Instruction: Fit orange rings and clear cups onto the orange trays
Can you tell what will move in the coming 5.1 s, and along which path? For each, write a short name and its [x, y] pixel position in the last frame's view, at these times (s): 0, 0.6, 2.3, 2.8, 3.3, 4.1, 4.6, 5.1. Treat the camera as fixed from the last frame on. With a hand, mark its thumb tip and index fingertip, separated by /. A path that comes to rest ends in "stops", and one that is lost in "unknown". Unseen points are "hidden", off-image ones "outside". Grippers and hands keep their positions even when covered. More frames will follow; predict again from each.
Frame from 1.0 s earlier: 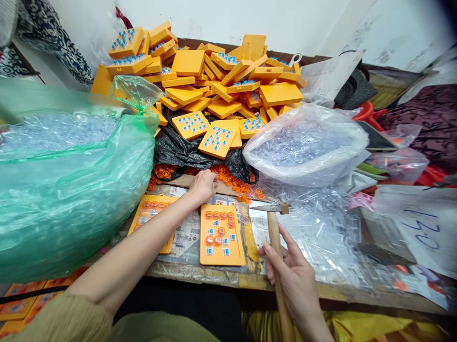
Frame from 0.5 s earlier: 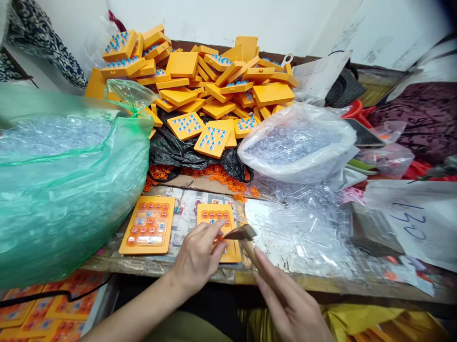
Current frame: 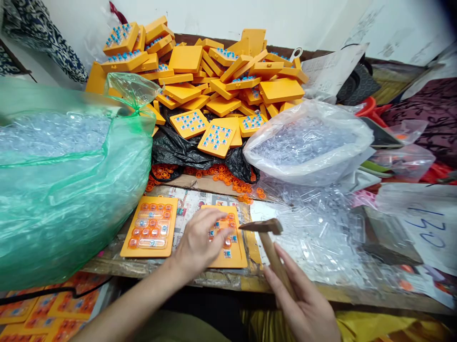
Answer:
wooden-handled hammer: [271, 255] [276, 241] [288, 241] [286, 242] [257, 250] [254, 246] [241, 249] [246, 253]
clear plastic cup: hidden hidden hidden [92, 128] [214, 231] [214, 229] [214, 231] [215, 233]
left hand: [228, 224]/[228, 211] [220, 191]/[224, 195] unknown
right hand: [267, 268]/[269, 242] [266, 244]/[277, 225] [272, 244]/[291, 224] [272, 243]/[290, 224] [250, 264]/[255, 237] [249, 254]/[250, 227] [248, 266]/[238, 237] [246, 267]/[244, 241]

